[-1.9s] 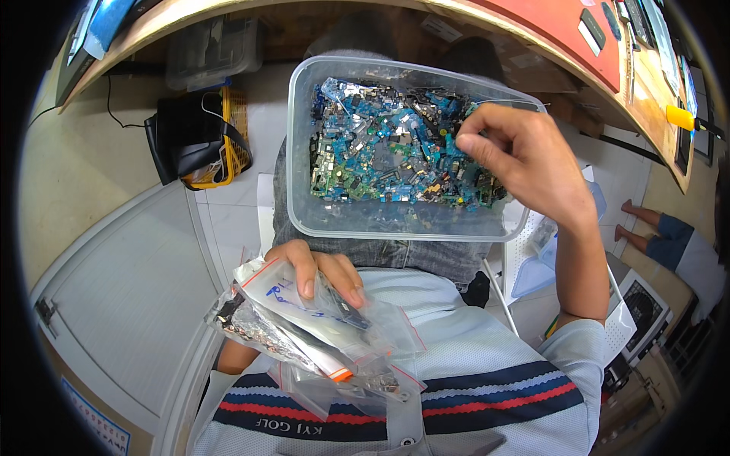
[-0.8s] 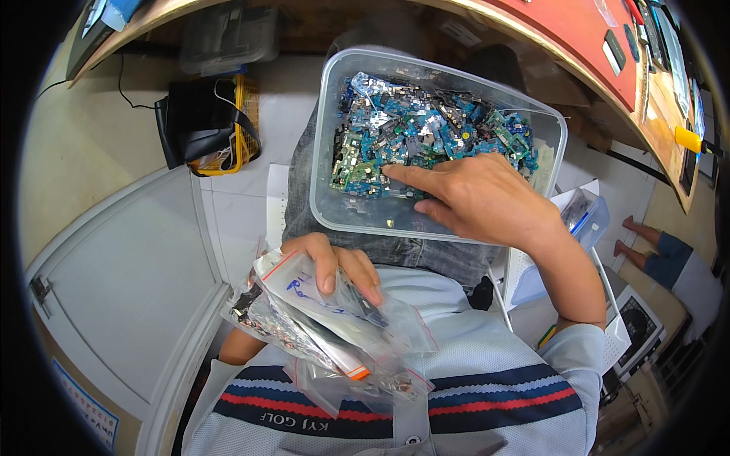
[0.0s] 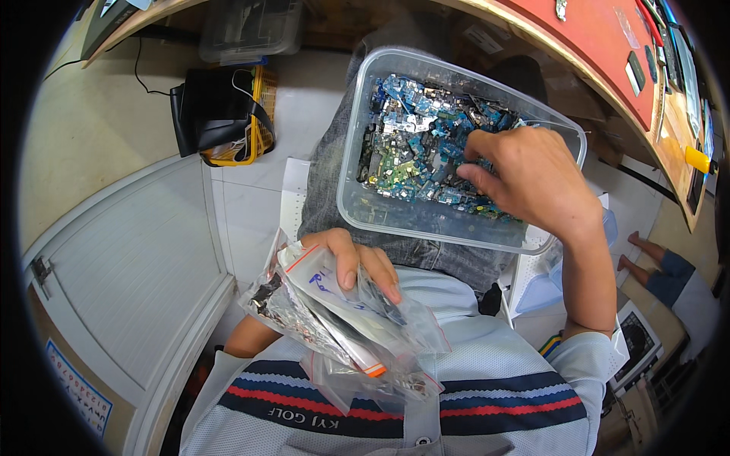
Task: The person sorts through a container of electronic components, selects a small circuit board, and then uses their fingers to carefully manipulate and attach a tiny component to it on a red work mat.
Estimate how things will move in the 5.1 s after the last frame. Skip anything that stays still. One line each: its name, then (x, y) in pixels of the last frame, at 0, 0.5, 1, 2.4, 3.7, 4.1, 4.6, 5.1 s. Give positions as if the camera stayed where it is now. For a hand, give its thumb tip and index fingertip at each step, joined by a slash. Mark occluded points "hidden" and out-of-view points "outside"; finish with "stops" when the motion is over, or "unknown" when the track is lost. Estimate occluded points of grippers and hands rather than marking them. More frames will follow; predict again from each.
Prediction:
clear plastic container of circuit boards: (459, 150) (459, 150) (459, 150) (459, 150) (472, 154) (480, 158) (470, 154) (474, 171)
bunch of small zip bags with parts: (342, 321) (342, 320) (340, 320) (216, 280) (470, 148) (468, 149) (462, 154) (462, 154)
translucent blue container lid: hidden hidden hidden hidden (531, 287) (539, 278) (596, 294) (470, 172)
left hand: (295, 288)/(339, 286) (301, 292)/(336, 283) (296, 292)/(335, 282) (146, 286)/(163, 209) (453, 182)/(470, 106) (437, 146)/(443, 106) (364, 85)/(359, 48) (350, 114)/(350, 76)
right hand: (470, 171)/(479, 158) (441, 187)/(419, 152) (482, 225)/(488, 205) (504, 206)/(494, 169) (539, 287)/(533, 292) (543, 298)/(536, 301) (616, 306)/(615, 302) (505, 90)/(517, 84)

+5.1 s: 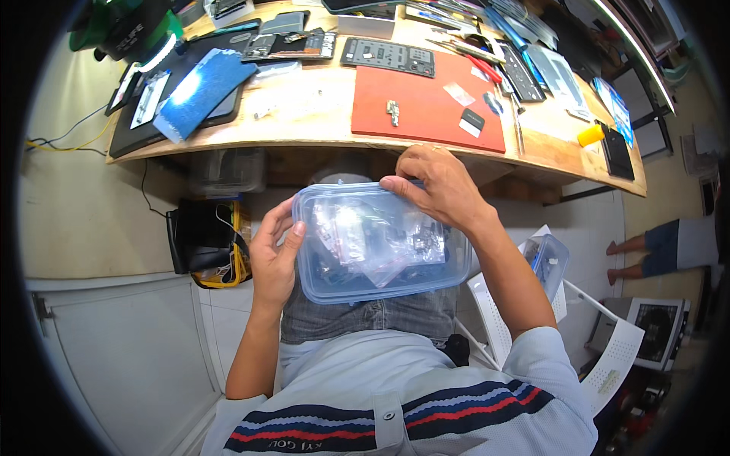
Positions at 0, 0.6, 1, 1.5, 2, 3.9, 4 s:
clear plastic container of circuit boards: (386, 242) (384, 239) (381, 236) (389, 235) (398, 237) (536, 324) (539, 324)
translucent blue container lid: (382, 243) (386, 237) (384, 231) (394, 226) (406, 231) (549, 324) (549, 325)
left hand: (300, 222)/(298, 200) (292, 222)/(291, 199) (288, 208)/(293, 195) (304, 202)/(305, 187) (326, 213)/(310, 179) unknown
right hand: (386, 183)/(399, 177) (455, 198)/(461, 190) (457, 212)/(459, 208) (478, 206)/(465, 192) (472, 198)/(465, 206) (537, 354)/(527, 353) (543, 357)/(534, 364)

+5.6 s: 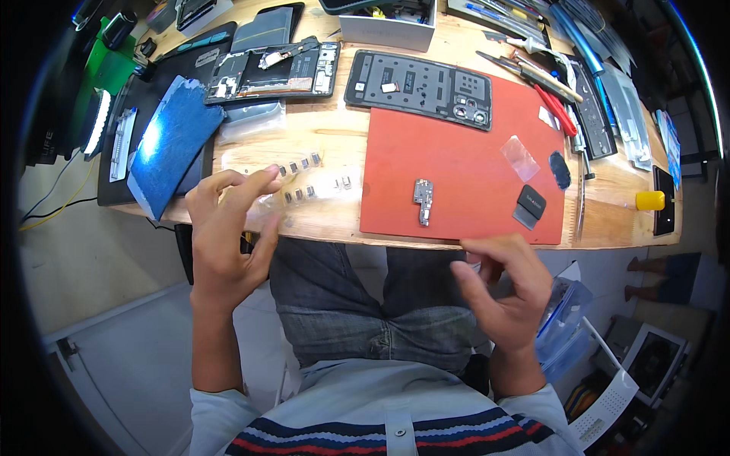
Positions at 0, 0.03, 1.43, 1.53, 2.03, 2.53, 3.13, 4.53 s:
clear strip of charging connectors: (310, 192) (310, 192) (335, 201) (338, 201) (357, 215) (356, 210) (366, 212) (352, 174)
left hand: (271, 216)/(271, 166) (273, 216)/(271, 165) (317, 247)/(302, 219) (317, 248)/(303, 230) (350, 271)/(334, 262) (371, 278)/(355, 261) (369, 272)/(362, 261) (307, 214)/(290, 186)
right hand: (457, 265)/(468, 244) (452, 262)/(465, 237) (447, 216)/(458, 199) (434, 231)/(444, 215) (357, 284)/(357, 243) (381, 266)/(376, 236) (380, 268)/(380, 243) (451, 211)/(461, 185)

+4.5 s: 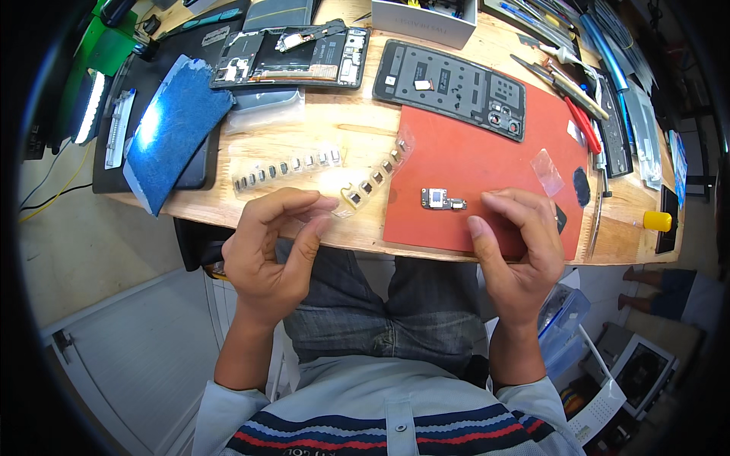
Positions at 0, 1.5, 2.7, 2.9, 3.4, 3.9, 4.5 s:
clear strip of charging connectors: (374, 179) (382, 158) (398, 158) (331, 140) (256, 158) (248, 156) (257, 169)
tiny silver charging connector: hidden hidden hidden (414, 169) (495, 203) (483, 208) (483, 208)
left hand: (322, 219)/(305, 188) (353, 175)/(356, 167) (376, 205)/(360, 191) (305, 187)/(292, 171) (240, 167)/(218, 139) (261, 162)/(250, 137) (420, 225)/(423, 203)
right hand: (472, 223)/(487, 198) (440, 198)/(442, 184) (410, 184)/(401, 147) (430, 185)/(414, 150) (500, 214)/(507, 182) (508, 227)/(520, 209) (499, 219)/(507, 194)

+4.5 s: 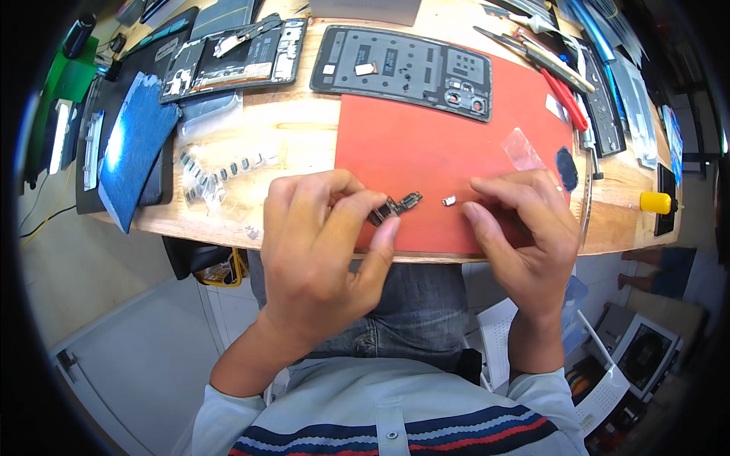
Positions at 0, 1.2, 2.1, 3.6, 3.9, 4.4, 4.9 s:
small phone circuit board: (394, 207) (400, 217) (408, 218) (415, 228) (423, 219) (420, 220) (417, 220)
tiny silver charging connector: (449, 201) (456, 198) (439, 220) (441, 224) (442, 222) (442, 227) (441, 230)
left hand: (378, 223)/(375, 200) (384, 238)/(387, 199) (392, 229)/(391, 201) (409, 243)/(413, 198) (407, 243)/(419, 186) (417, 236)/(418, 222) (423, 239)/(420, 226)
right hand: (470, 211)/(476, 182) (466, 207)/(467, 191) (442, 226)/(445, 210) (442, 230)/(444, 215) (444, 228)/(448, 213) (438, 234)/(445, 215) (439, 236)/(445, 216)

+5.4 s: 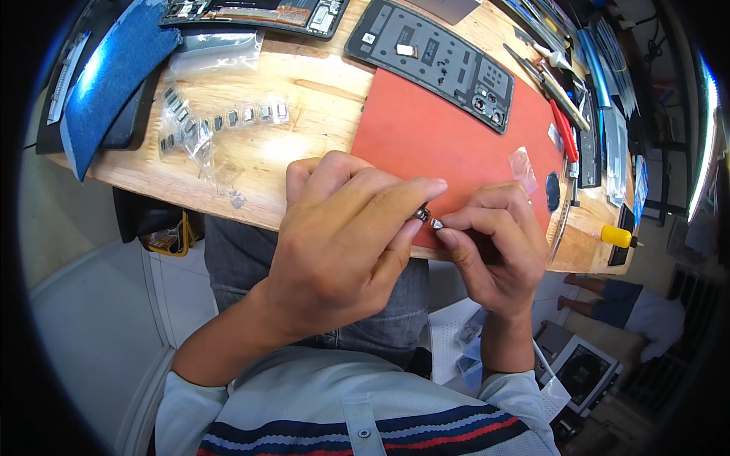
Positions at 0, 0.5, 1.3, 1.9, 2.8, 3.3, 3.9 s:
left hand: (397, 225)/(429, 187) (410, 222)/(430, 199) (413, 225)/(431, 190) (414, 231)/(435, 201) (415, 231)/(432, 203) (416, 235)/(430, 202) (411, 229)/(430, 196)

